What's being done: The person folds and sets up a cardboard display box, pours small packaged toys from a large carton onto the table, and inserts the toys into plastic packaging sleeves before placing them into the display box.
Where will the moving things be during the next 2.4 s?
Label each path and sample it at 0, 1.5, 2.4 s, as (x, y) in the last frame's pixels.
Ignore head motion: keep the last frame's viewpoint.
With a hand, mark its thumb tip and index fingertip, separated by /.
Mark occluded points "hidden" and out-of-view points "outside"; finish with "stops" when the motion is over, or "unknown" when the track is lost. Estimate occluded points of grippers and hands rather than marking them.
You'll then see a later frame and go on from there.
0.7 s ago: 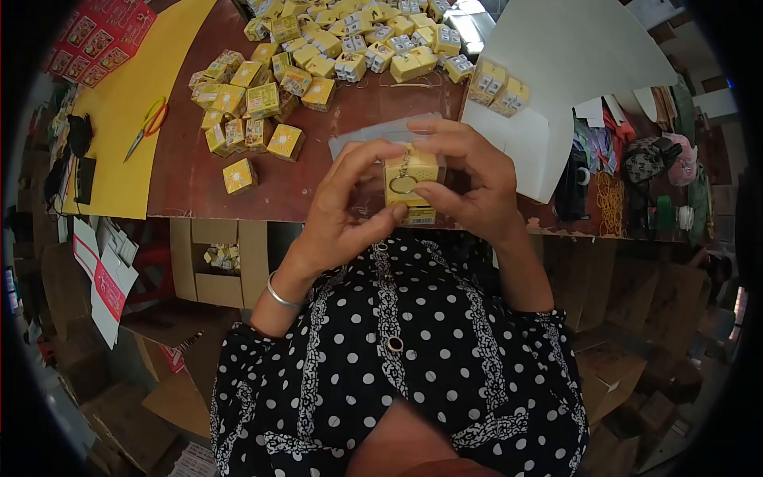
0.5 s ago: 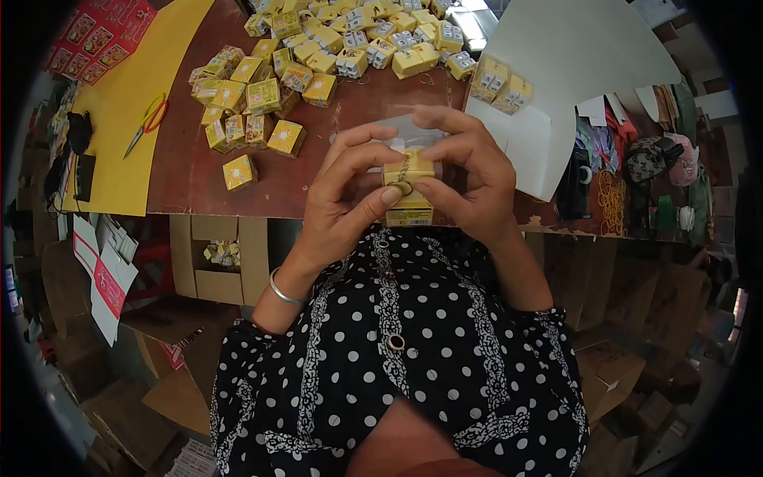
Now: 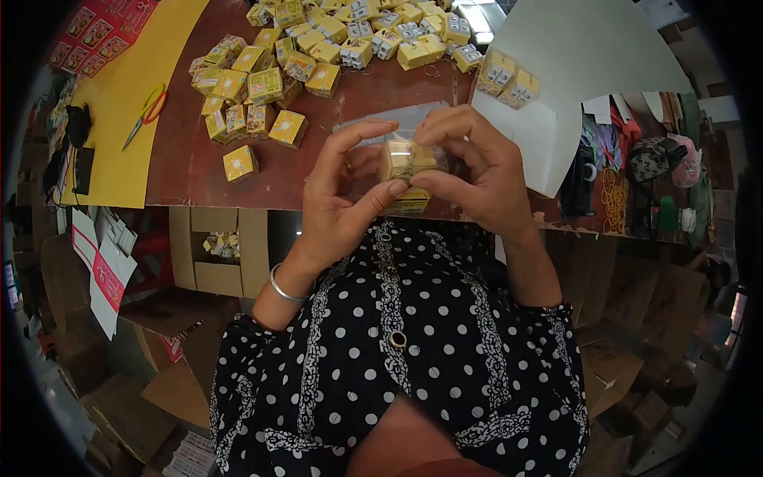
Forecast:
yellow keychain toy in clear plastic sleeve: (408, 174) (437, 187) (446, 182)
left hand: (403, 185)/(383, 124) (430, 181)/(435, 146) (431, 178)/(431, 157)
right hand: (422, 176)/(427, 152) (455, 169)/(456, 160) (605, 208)/(604, 206)

